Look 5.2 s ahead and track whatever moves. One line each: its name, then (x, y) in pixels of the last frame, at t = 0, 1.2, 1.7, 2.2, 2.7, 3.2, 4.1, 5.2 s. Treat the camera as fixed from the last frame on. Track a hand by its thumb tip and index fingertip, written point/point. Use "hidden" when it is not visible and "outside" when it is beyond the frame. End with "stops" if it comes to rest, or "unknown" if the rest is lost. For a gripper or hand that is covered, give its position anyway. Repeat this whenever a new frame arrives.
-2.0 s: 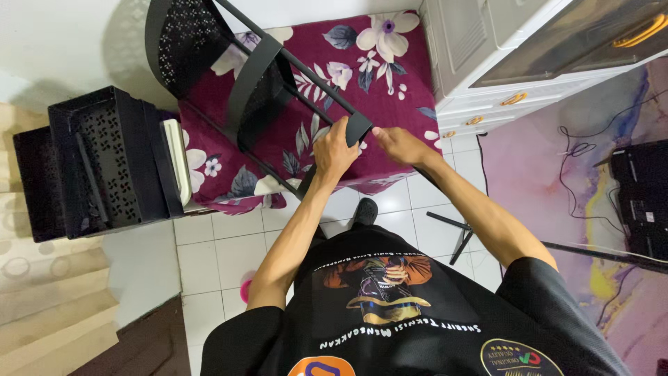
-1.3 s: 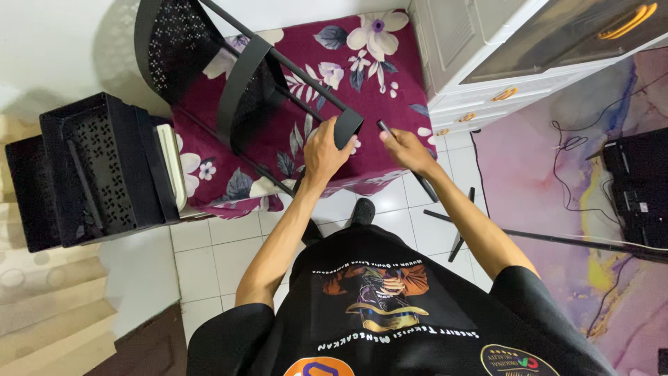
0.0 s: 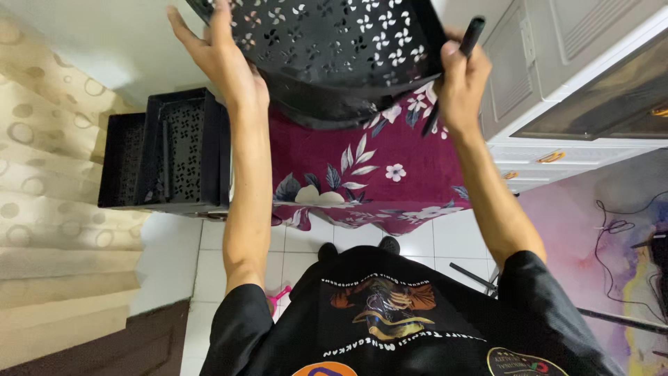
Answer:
black tiered corner rack: (329, 99) (350, 88) (339, 90) stops
black perforated corner tray: (329, 37) (354, 13) (391, 14) (430, 14) stops
black rod: (454, 75) (444, 52) (360, 160) (263, 220) (141, 200) (167, 155) (147, 171) (147, 171)
black rod: hidden (434, 53) (421, 44) stops
black rectangular perforated tray: (179, 148) (179, 148) (179, 148) (179, 148) (179, 148) (179, 148) (188, 153) (156, 156)
left hand: (219, 13)/(178, 3) (265, 9)/(231, 5) (366, 174)/(366, 164) (289, 217)/(287, 212) (177, 190)/(174, 193) (202, 162)/(197, 165) (169, 169)/(170, 168) (156, 130)/(144, 118)
right hand: (451, 45)/(439, 37) (461, 33)/(454, 32) (376, 128)/(367, 121) (305, 210)/(300, 204) (259, 208)/(256, 206) (216, 172)/(221, 167) (223, 176)/(230, 174) (251, 135)/(252, 131)

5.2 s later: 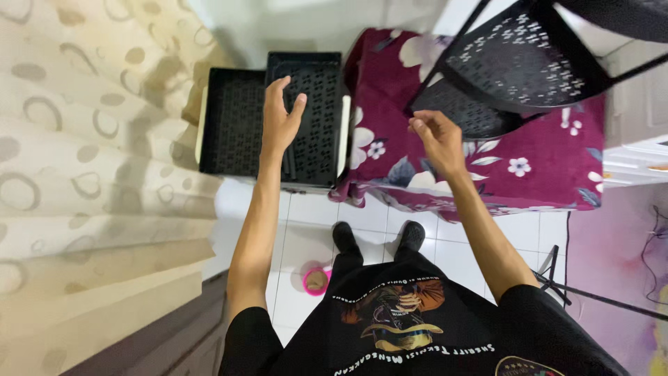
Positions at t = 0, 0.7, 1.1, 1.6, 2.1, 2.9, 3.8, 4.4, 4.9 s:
black tiered corner rack: (506, 75) (506, 75) (473, 97) (495, 112) (499, 95) (467, 95) (454, 91) (433, 98) (445, 114)
black perforated corner tray: (621, 16) (621, 16) outside outside outside outside outside outside outside
black rod: (639, 69) (639, 69) (623, 78) (631, 53) (641, 17) (607, 86) (617, 55) hidden hidden
left hand: (302, 96)/(287, 78) (533, 16)/outside outside outside outside outside (411, 0)/outside (424, 30)/(421, 20) (482, 46)/(483, 30)
right hand: (417, 122)/(416, 116) outside outside outside outside outside outside (512, 50)/(543, 32) (512, 54)/(555, 13)

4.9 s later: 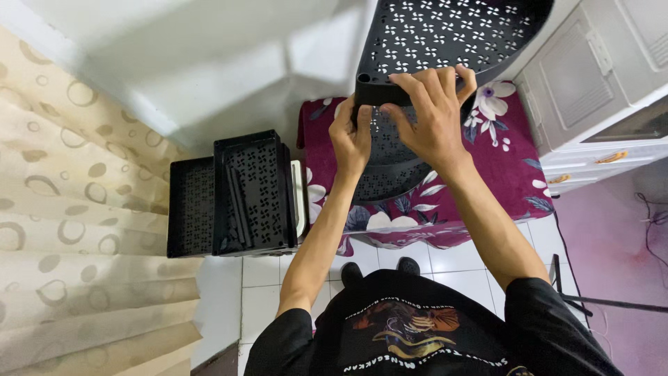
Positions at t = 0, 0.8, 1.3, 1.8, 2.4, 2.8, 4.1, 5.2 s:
black tiered corner rack: (388, 151) (388, 149) (403, 139) (396, 136) (399, 135) (391, 136) (370, 127) (365, 124)
black perforated corner tray: (449, 40) (453, 43) (443, 44) (428, 37) (443, 13) (416, 24) (392, 27) (387, 25)
black rod: hidden hidden hidden (513, 83) hidden hidden (325, 119) (322, 120)
left hand: (366, 106)/(367, 94) (350, 94)/(338, 73) (360, 70)/(363, 46) (379, 52)/(319, 41) (450, 45)/(375, 19) (415, 83)/(357, 56) (312, 63)/(312, 24) (304, 50)/(319, 34)
right hand: (384, 109)/(395, 79) (391, 129)/(398, 87) outside (531, 18)/(517, 26) (491, 70)/(500, 55) (435, 99)/(443, 72) (446, 68)/(468, 36) (452, 58)/(448, 76)

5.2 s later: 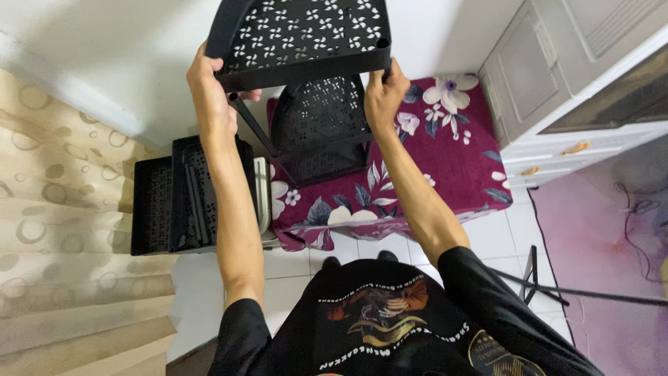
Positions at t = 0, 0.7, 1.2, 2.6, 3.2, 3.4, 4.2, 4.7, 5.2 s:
black tiered corner rack: (322, 127) (308, 109) stops
black perforated corner tray: (303, 33) (350, 39) (408, 110) (375, 226) (442, 135) (443, 108) (431, 95) (431, 89) (431, 89)
black rod: (254, 127) (244, 126) (237, 126) stops
left hand: (216, 61)/(237, 44) (267, 75)/(257, 35) (340, 142)/(314, 105) (313, 240)/(301, 233) (414, 182)/(416, 175) (420, 150)/(419, 148) (407, 130)/(409, 126) (382, 152)/(380, 145) (262, 150)/(251, 137)
right hand: (376, 63)/(378, 81) (453, 94)/(461, 65) (491, 115)/(515, 68) (394, 271)/(392, 267) (455, 184)/(449, 180) (459, 151)/(452, 147) (442, 135)/(438, 132) (442, 139)/(442, 127) (386, 186)/(382, 180)

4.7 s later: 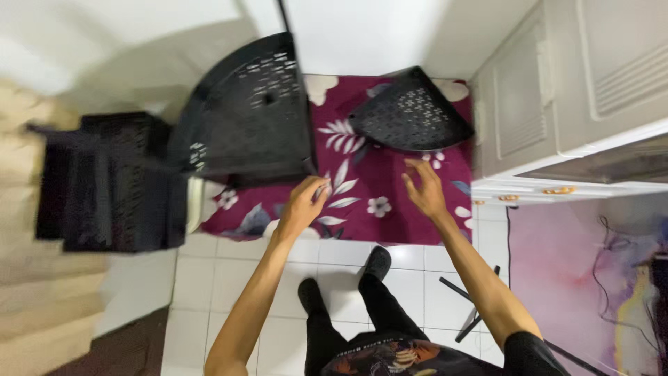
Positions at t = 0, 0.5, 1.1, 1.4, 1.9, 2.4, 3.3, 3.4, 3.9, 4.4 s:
black tiered corner rack: (250, 120) (250, 120) (264, 121) (250, 110) (263, 108) (269, 111) (263, 117) (256, 115) (269, 124) (288, 121)
black rod: (99, 146) (99, 146) (97, 149) (83, 161) (97, 168) (119, 165) (84, 119) (70, 121) (110, 140) (196, 143)
left hand: (328, 188)/(327, 178) (173, 178)/(162, 159) (177, 144)/(172, 125) (167, 150)/(163, 140) (186, 162)/(177, 158) (195, 169)/(196, 156) (176, 140)/(176, 132) (165, 140)/(166, 131) (197, 169)/(185, 149) (212, 178)/(184, 135)
right hand: (405, 176)/(407, 161) (327, 225)/(326, 215) (256, 235)/(256, 226) (231, 189)/(224, 179) (235, 170)/(235, 163) (236, 171)/(239, 165) (295, 158)/(312, 149) (305, 156)/(325, 143) (306, 139)/(320, 130) (344, 152)/(346, 140)

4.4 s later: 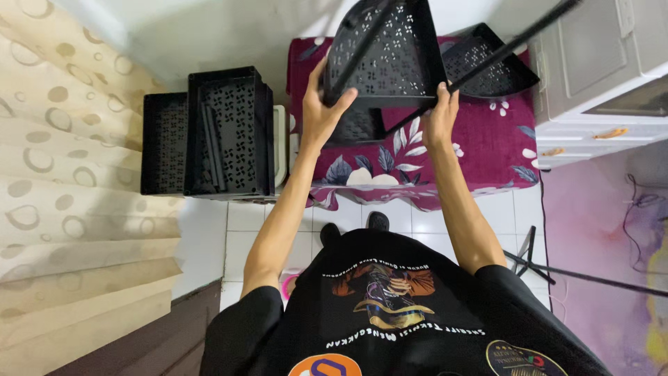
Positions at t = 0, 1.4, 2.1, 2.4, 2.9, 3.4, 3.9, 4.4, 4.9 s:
black tiered corner rack: (381, 65) (360, 84) (360, 87) (358, 87) (362, 86) (360, 87) (361, 89) (361, 83) (385, 77)
black rod: (360, 47) (444, 150) (443, 155) (447, 155) (446, 154) (446, 153) (450, 153) (479, 146) (444, 137)
left hand: (354, 91)/(326, 53) (395, 133)/(404, 102) (394, 136)/(403, 106) (393, 141)/(402, 107) (398, 138)/(406, 105) (397, 137)/(406, 106) (398, 138)/(406, 106) (400, 140)/(394, 101) (406, 62)/(381, 65)
right hand: (443, 87)/(441, 79) (405, 128)/(415, 145) (405, 134)/(419, 153) (401, 143)/(416, 150) (404, 139)/(417, 149) (406, 136)/(420, 155) (410, 135)/(426, 153) (437, 132)/(453, 136) (416, 129)/(426, 112)

